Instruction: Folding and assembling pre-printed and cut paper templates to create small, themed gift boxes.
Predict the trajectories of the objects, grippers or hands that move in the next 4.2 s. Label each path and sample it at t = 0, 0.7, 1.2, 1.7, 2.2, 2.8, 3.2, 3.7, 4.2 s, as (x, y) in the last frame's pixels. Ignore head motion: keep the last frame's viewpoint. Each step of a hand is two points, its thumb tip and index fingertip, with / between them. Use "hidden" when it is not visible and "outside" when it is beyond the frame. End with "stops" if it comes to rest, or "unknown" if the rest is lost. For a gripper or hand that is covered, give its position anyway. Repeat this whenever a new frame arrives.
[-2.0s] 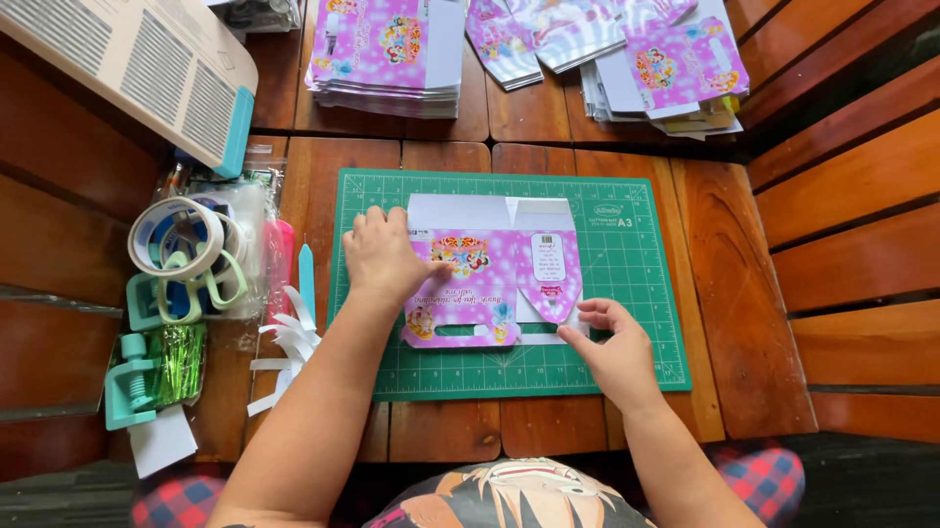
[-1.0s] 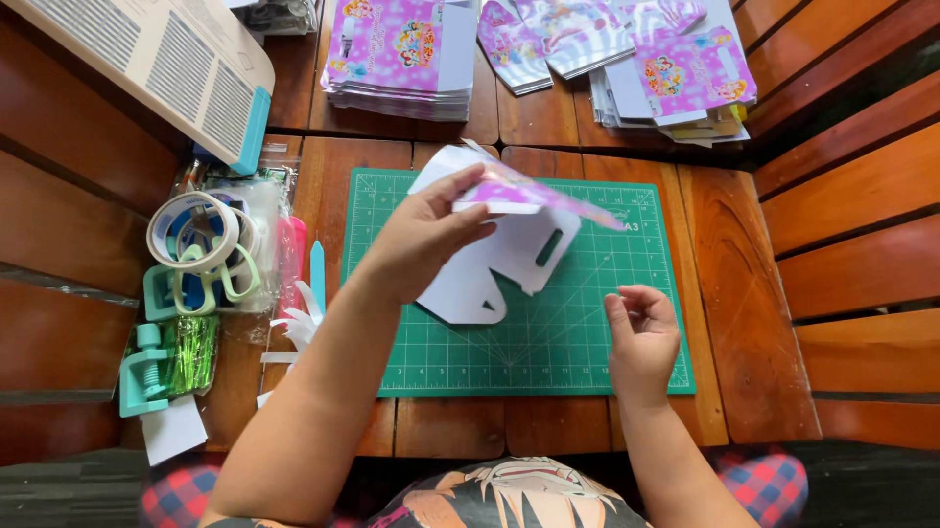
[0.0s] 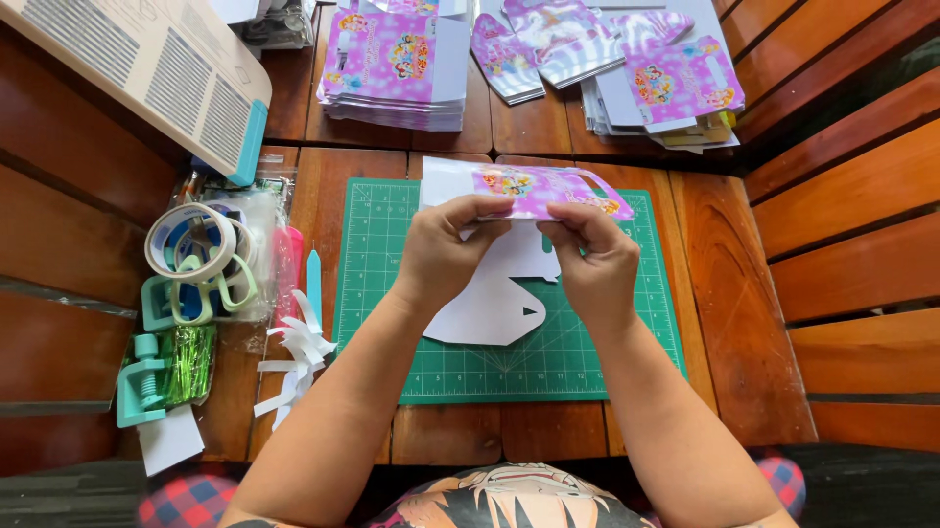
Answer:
purple princess gift box template: (517, 235) (486, 261) (483, 266) (481, 266) (474, 254) (463, 252) (456, 248) (473, 256) (468, 250)
left hand: (506, 224)/(512, 201) (466, 161)/(529, 165) (459, 157)/(528, 172) (448, 154)/(521, 163) (422, 148)/(497, 156) (432, 124)/(502, 167) (428, 134)/(503, 171) (436, 131)/(498, 161) (445, 126)/(503, 158)
right hand: (550, 225)/(556, 208) (511, 218)/(495, 207) (506, 221)/(497, 208) (497, 195)/(492, 202) (616, 173)/(606, 179) (349, 312)/(354, 322) (368, 313)/(359, 291) (492, 354)/(506, 297) (499, 351)/(494, 291)

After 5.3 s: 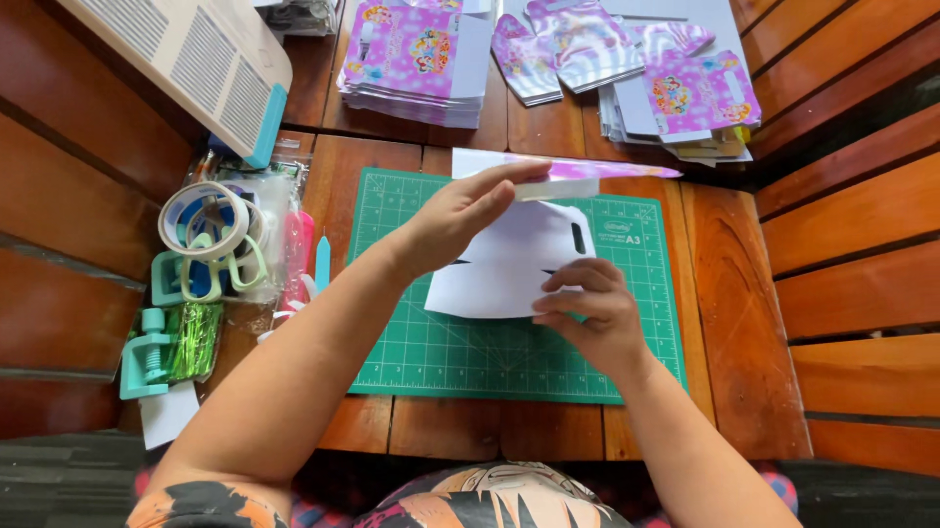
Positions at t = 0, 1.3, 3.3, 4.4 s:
purple princess gift box template: (517, 238) (545, 215) (542, 214) (555, 211)
left hand: (516, 177)/(548, 157) (519, 241)/(518, 192) (518, 235)/(518, 193) (535, 236)/(518, 152)
right hand: (531, 314)/(537, 305) (562, 244)/(576, 209) (562, 242)/(576, 211) (587, 237)/(637, 204)

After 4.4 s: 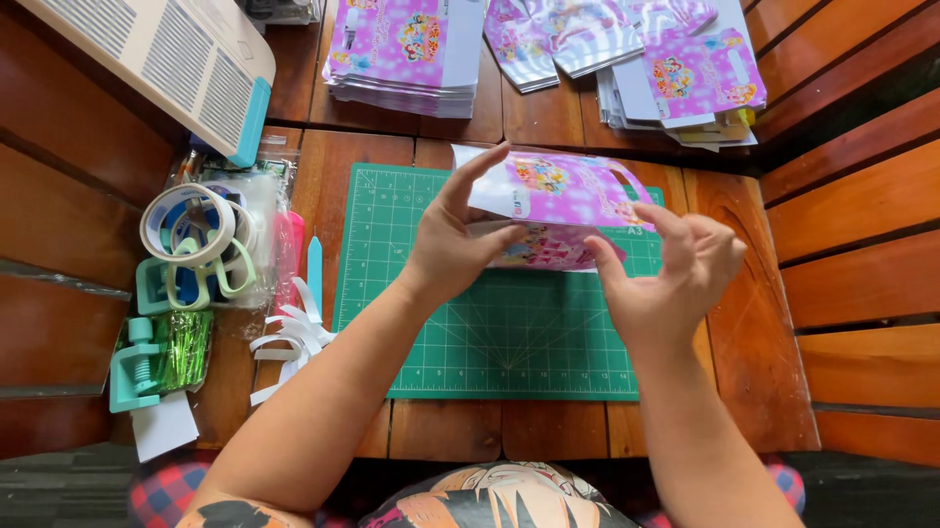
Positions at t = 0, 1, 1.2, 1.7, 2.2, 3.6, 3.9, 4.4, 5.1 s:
purple princess gift box template: (551, 208) (526, 275) (523, 274) (525, 278) (525, 278) (534, 267) (613, 252) (536, 272) (537, 274)
left hand: (530, 235)/(510, 147) (541, 292)/(553, 261) (541, 294)/(554, 262) (541, 294)/(552, 261) (541, 293)/(553, 260) (554, 281)/(557, 252) (637, 205)/(619, 166) (474, 245)/(453, 210) (479, 268)/(472, 236)
right hand: (585, 234)/(637, 199) (596, 278)/(609, 257) (596, 276)/(619, 264) (594, 262)/(616, 260) (598, 242)/(615, 246) (601, 262)/(614, 239) (632, 244)/(635, 192) (609, 261)/(617, 251) (593, 261)/(618, 244)

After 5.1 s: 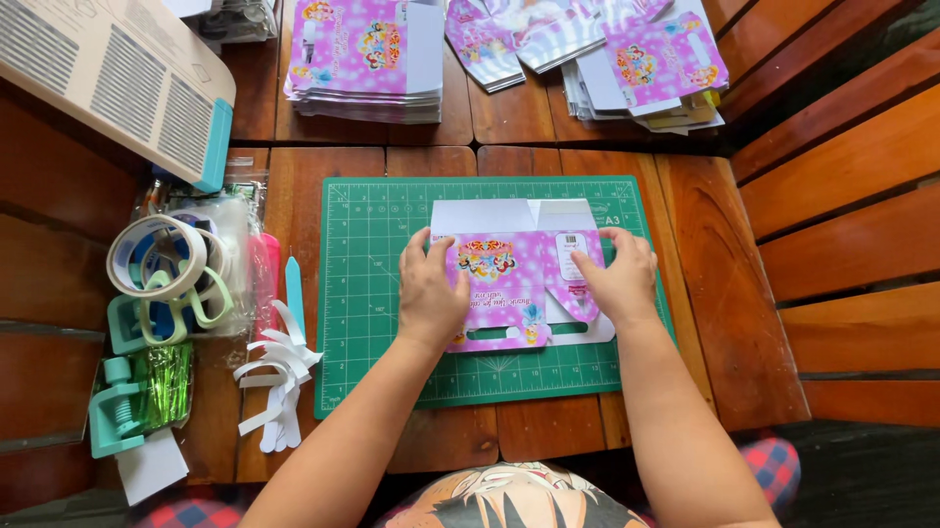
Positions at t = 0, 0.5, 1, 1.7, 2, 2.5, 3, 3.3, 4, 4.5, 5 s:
purple princess gift box template: (521, 274) (523, 269) (519, 259) (496, 292) (493, 292) (495, 292) (496, 291) (498, 289) (548, 233) (526, 277) (522, 276)
left hand: (463, 274)/(453, 242) (469, 261)/(448, 232) (417, 223)/(466, 219) (482, 282)/(479, 258) (477, 283)/(470, 249) (480, 266)/(459, 235) (486, 315)/(474, 245) (497, 312)/(506, 277) (519, 229)/(499, 156) (466, 261)/(434, 221) (466, 265)/(443, 235)
right hand: (575, 257)/(599, 236) (597, 245)/(601, 228) (566, 259)/(550, 220) (506, 276)/(501, 247) (488, 288)/(493, 245) (520, 257)/(512, 234) (533, 249)/(530, 233) (550, 239)/(563, 220) (641, 191)/(621, 163) (504, 276)/(527, 256) (497, 250)/(526, 257)

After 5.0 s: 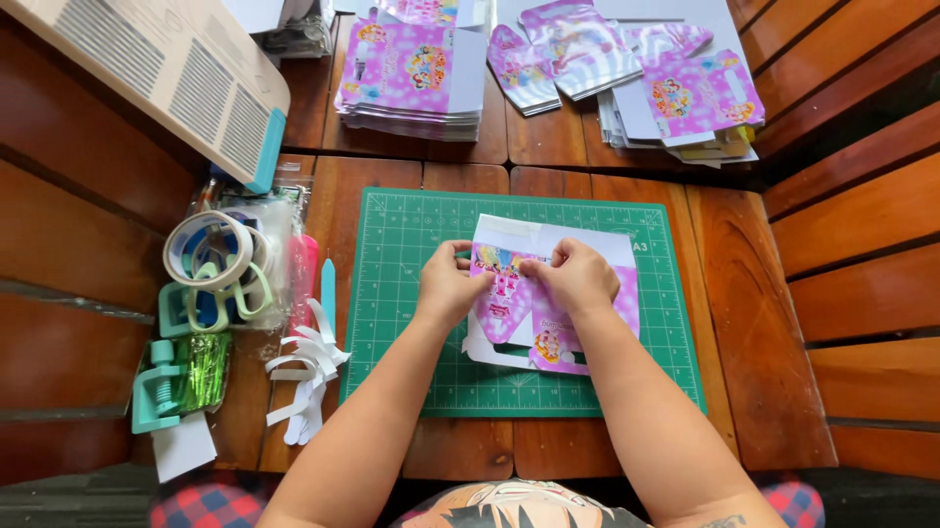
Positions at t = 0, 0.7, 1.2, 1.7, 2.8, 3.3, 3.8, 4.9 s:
purple princess gift box template: (546, 293) (561, 286) (604, 19) (409, 41) (410, 56) hidden hidden hidden
stack of folded purple gift boxes: (413, 70) (413, 70) (413, 70) (413, 70) (406, 71) (400, 61) (399, 92) (578, 279)
left hand: (493, 278)/(472, 248) (487, 258)/(477, 235) (490, 272)/(489, 273) (482, 269)/(484, 270) (480, 274)/(474, 282) (476, 274)/(470, 280) (369, 181)/(377, 173) (510, 290)/(490, 237)
right hand: (524, 266)/(552, 275) (642, 289)/(647, 275) (628, 119)/(630, 114) (430, 84)/(432, 93) (451, 94)/(456, 106) (435, 95)/(435, 95) (448, 170)/(468, 144) (600, 309)/(636, 280)

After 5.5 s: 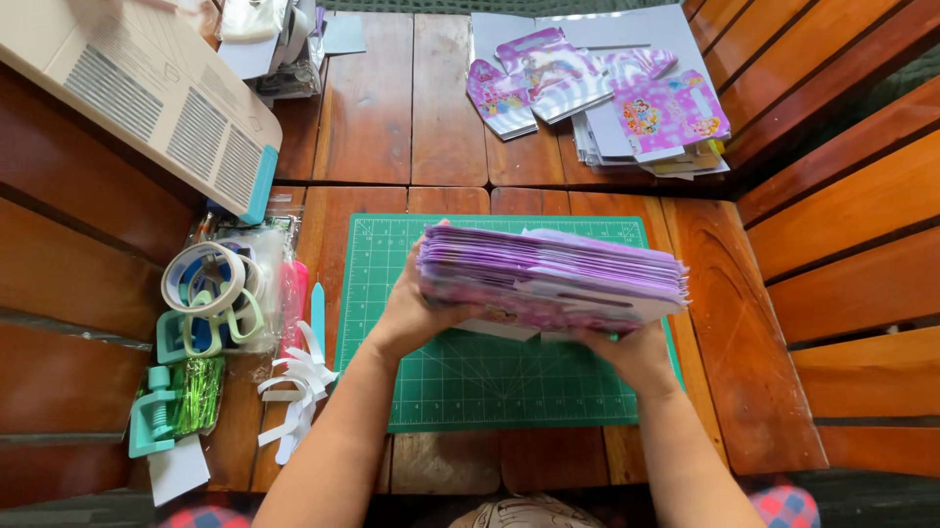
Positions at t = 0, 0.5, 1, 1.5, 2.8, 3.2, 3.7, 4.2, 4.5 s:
stack of folded purple gift boxes: (551, 279) (554, 273) (559, 272) (542, 263) (529, 261) stops
left hand: (495, 317)/(451, 228) (494, 302)/(453, 247) (502, 304)/(467, 257) (487, 252)/(482, 261) (523, 229)/(507, 239) (513, 229)/(500, 218) (525, 233)/(501, 195) (521, 238)/(503, 194) (505, 237)/(515, 202)
right hand: (573, 332)/(603, 302) (574, 329)/(600, 302) (568, 318)/(596, 287) (591, 291)/(595, 262) (528, 264)/(543, 225) (533, 263)/(545, 226) (537, 261)/(546, 225) stops

